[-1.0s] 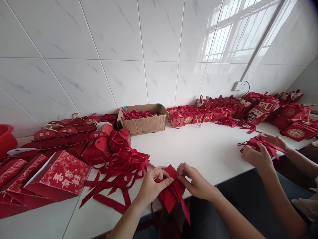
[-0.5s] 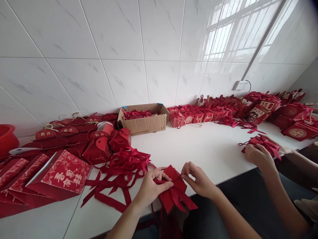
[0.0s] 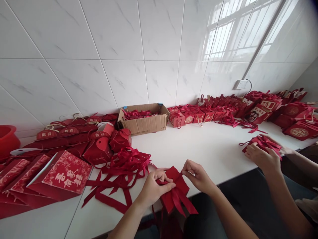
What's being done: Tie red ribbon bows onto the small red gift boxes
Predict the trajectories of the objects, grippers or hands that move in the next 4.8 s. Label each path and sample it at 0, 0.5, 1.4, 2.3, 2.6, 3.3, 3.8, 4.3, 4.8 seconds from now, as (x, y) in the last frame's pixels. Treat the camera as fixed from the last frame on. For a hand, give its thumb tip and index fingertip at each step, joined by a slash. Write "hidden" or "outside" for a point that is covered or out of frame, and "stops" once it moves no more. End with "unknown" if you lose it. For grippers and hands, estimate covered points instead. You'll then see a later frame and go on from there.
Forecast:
small red gift box with ribbon bow: (173, 190) (172, 190) (174, 191) (217, 121) stops
small red gift box with rounded flaps: (98, 150) (98, 150) (98, 150) (98, 150) (98, 150) (96, 148) (95, 146) (166, 173) (166, 173)
red satin ribbon: hidden hidden hidden (127, 215) (161, 198) (213, 189) (203, 188) (190, 209) (187, 229)
left hand: (173, 184)/(158, 183) (163, 186)/(160, 174) (167, 217)/(169, 218) (139, 186)/(138, 187) (163, 211)/(161, 210) (109, 152)/(92, 147) (109, 152)/(89, 145) (187, 217)/(185, 189) (183, 208)/(185, 232)
right hand: (184, 170)/(194, 174) (194, 176)/(185, 165) (185, 220)/(175, 165) (178, 183)/(173, 182) (169, 188)/(160, 192) (218, 181)/(226, 200) (210, 188)/(208, 188) unknown

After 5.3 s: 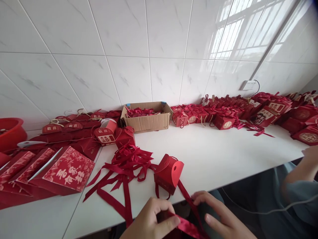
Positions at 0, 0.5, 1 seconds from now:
red satin ribbon: (185, 226) (191, 194) (189, 186)
left hand: (176, 218)/(171, 214) (170, 182)/(172, 180) (168, 169)/(175, 165)
right hand: (203, 216)/(195, 209) (189, 186)/(193, 197) (182, 167)/(187, 181)

